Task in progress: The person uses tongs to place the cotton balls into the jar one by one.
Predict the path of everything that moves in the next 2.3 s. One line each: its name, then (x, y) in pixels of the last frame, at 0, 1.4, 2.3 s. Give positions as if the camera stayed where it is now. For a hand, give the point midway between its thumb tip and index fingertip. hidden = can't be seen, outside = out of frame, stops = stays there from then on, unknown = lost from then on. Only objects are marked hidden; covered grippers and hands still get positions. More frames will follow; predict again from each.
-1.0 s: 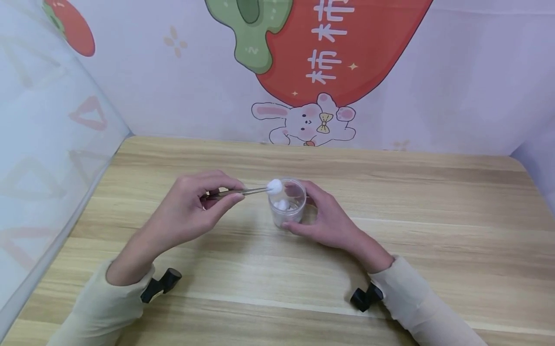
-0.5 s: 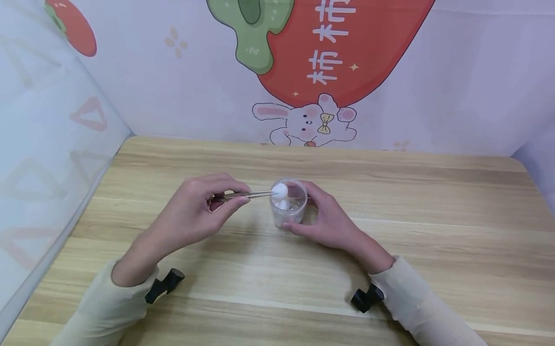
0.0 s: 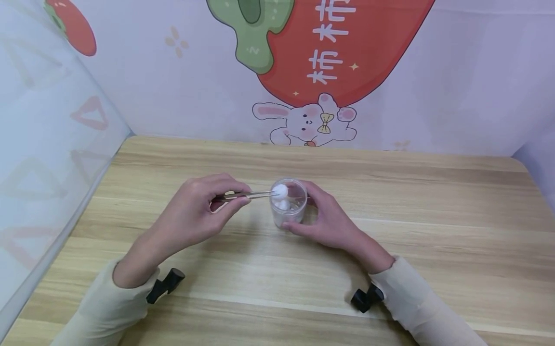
metal tweezers: (238, 196) (236, 191) (234, 211)

